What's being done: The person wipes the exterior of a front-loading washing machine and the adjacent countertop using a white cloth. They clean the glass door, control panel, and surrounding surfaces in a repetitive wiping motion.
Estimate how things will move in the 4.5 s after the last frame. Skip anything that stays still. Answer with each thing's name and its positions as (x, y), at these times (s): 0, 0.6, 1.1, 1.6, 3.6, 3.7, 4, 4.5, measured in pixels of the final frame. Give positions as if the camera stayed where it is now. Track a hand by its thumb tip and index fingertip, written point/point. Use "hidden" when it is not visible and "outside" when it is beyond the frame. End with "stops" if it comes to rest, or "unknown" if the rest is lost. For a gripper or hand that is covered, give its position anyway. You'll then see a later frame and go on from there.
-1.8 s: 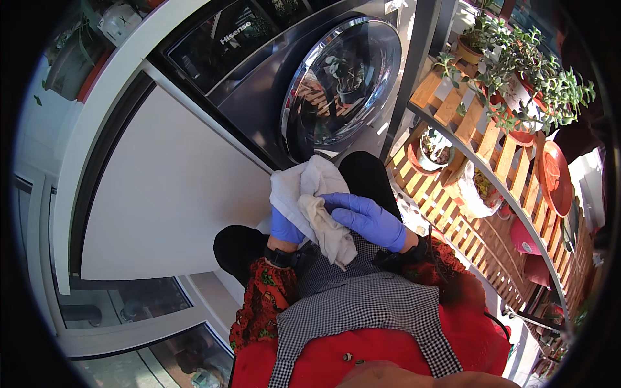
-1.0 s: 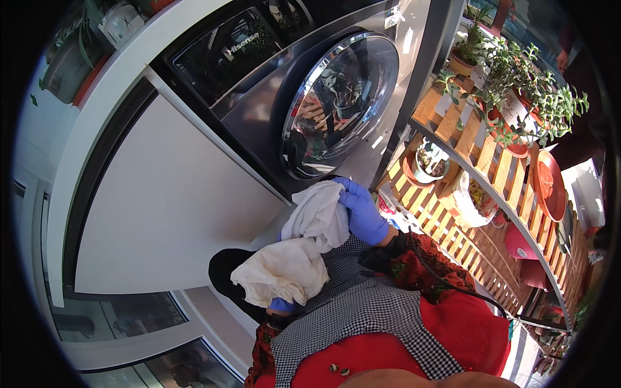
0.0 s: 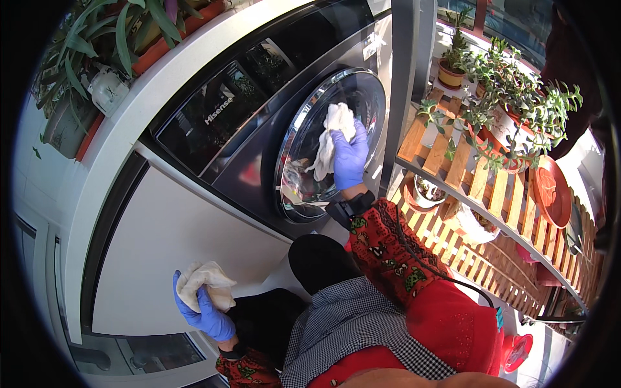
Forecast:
white cloth: (333, 131) (325, 110) (333, 181) (341, 204) (295, 204) (297, 213) (305, 233) (278, 232)
stained cream cloth: (207, 284) (82, 213) (77, 215) (78, 222) (217, 307) stops
left hand: (199, 287)/(178, 273) (77, 217)/(69, 201) (74, 218)/(66, 203) (74, 222)/(60, 212) (201, 305)/(208, 291) (201, 304)/(208, 291) (201, 308)/(209, 298) (202, 306)/(210, 295)
right hand: (329, 134)/(339, 119) (328, 125)/(329, 108) (332, 184)/(344, 173) (351, 190)/(350, 190) (290, 215)/(284, 207) (291, 222)/(286, 215) (317, 236)/(312, 223) (285, 236)/(279, 221)

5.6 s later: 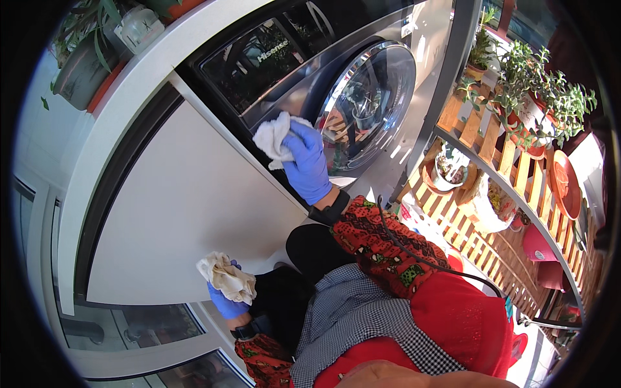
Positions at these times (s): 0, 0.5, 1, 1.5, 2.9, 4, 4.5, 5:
white cloth: (277, 136) (280, 166) (346, 215) (321, 215) (356, 190) (373, 177) (340, 212) (334, 218)
stained cream cloth: (228, 276) (226, 279) (220, 291) (217, 303) (234, 265) (218, 300) (221, 288) (225, 284)
left hand: (210, 274)/(219, 261) (209, 273)/(222, 265) (210, 289)/(216, 280) (217, 299)/(218, 291) (224, 254)/(232, 246) (204, 283)/(210, 292) (213, 270)/(216, 281) (215, 266)/(215, 278)
right hand: (284, 154)/(279, 133) (291, 179)/(283, 166) (346, 208)/(349, 202) (327, 204)/(332, 199) (354, 187)/(359, 187) (367, 179)/(370, 173) (349, 197)/(351, 193) (336, 210)/(338, 204)

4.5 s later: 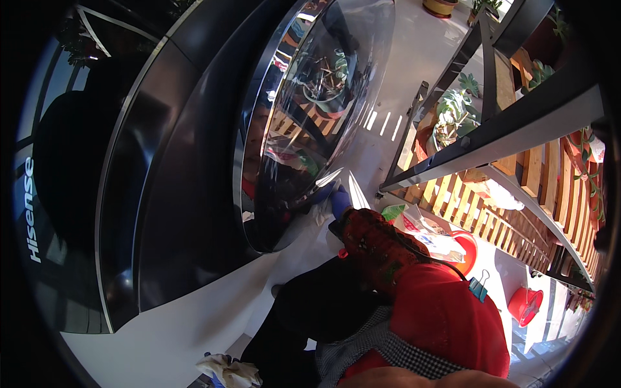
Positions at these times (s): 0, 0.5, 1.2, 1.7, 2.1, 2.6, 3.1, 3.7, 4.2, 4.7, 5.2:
white cloth: (323, 209) (318, 217) (316, 204) (310, 156) (316, 175) (331, 152) (320, 128) (294, 128) (336, 162) (339, 159) (359, 40)
stained cream cloth: (230, 371) (232, 370) (231, 353) (231, 351) (232, 353) (232, 350) (231, 347) (233, 337) (237, 339) (244, 349) (244, 345)
left hand: (214, 356)/(222, 366) (213, 357)/(220, 368) (213, 357)/(213, 341) (217, 353)/(211, 338) (218, 354)/(213, 341) (219, 350)/(213, 336) (218, 348)/(215, 335) (216, 336)/(214, 324) (225, 341)/(213, 325) (232, 351)/(219, 330) (231, 346)/(219, 326)
right hand: (329, 187)/(329, 181) (318, 209)/(317, 199) (315, 194)/(319, 183) (297, 172)/(307, 135) (316, 186)/(315, 164) (331, 155)/(333, 130) (311, 156)/(312, 121) (280, 145)/(283, 107) (340, 127)/(340, 120) (351, 140)/(354, 132) (345, 50)/(354, 19)

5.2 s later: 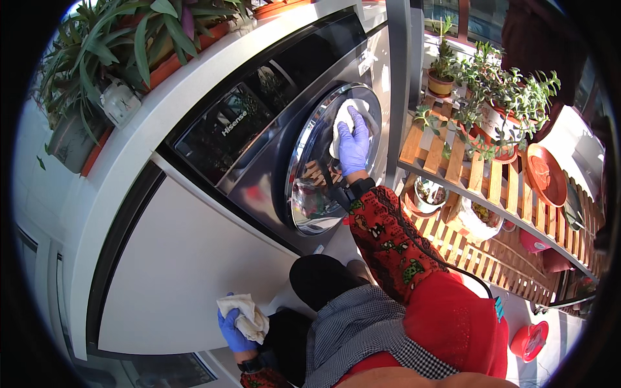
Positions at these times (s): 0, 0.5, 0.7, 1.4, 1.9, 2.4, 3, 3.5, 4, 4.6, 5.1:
white cloth: (348, 118) (345, 84) (319, 114) (323, 107) (354, 85) (366, 144) (341, 130) (343, 184) (300, 180) (270, 149) (251, 175)
stained cream cloth: (245, 316) (252, 308) (254, 306) (253, 312) (254, 317) (255, 317) (256, 312) stops
left hand: (235, 312)/(231, 296) (242, 304)/(238, 289) (244, 302)/(240, 287) (243, 309)/(240, 294) (249, 311)/(242, 298) (244, 312)/(243, 299) (247, 307)/(243, 293) stops
right hand: (341, 123)/(347, 108) (329, 91)/(329, 82) (291, 147)/(286, 137) (311, 121)/(313, 108) (355, 88)/(357, 82) (367, 141)/(370, 142) (336, 138)/(345, 127) (344, 179)/(351, 173) (299, 202)/(294, 189) (263, 169)/(263, 153) (249, 189)/(243, 177)

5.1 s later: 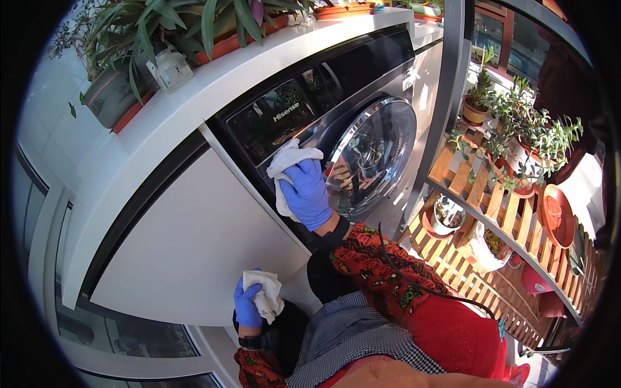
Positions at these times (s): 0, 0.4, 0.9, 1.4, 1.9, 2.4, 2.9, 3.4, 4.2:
white cloth: (290, 163) (296, 158) (316, 144) (295, 166) (269, 108) (262, 105) (336, 66) (370, 47) (403, 44)
right hand: (285, 176)/(283, 163) (292, 172)/(287, 159) (313, 155)/(313, 143) (290, 186)/(281, 176) (271, 134)/(262, 116) (270, 128)/(256, 117) (331, 74)/(329, 63) (368, 47)/(367, 45) (404, 32)/(404, 32)

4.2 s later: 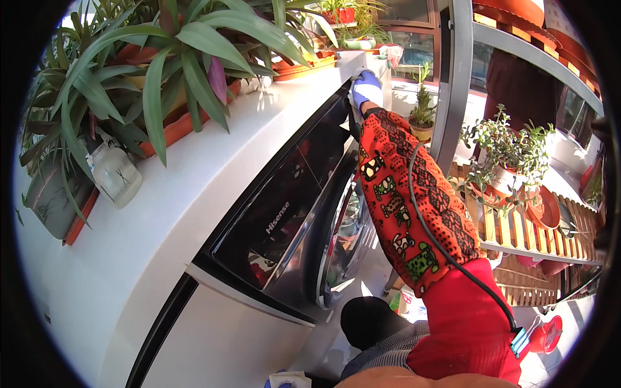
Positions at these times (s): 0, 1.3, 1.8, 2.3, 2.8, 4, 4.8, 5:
white cloth: (357, 89) (290, 202) (268, 215) (308, 157) (291, 209) (280, 316) (307, 218) (301, 266)
stained cream cloth: (289, 380) (298, 379) (294, 376) (293, 377) (294, 379) outside stops
left hand: (289, 381)/(285, 370) (290, 375)/(283, 363) (286, 374)/(278, 361) (283, 374)/(277, 363) (284, 374)/(277, 363) outside/(263, 382) stops
right hand: (357, 76)/(356, 76) (293, 226)/(284, 211) (280, 240)/(266, 231) (305, 188)/(300, 168) (297, 234)/(284, 219) (291, 331)/(282, 320) (291, 253)/(301, 228) (290, 294)/(294, 274)

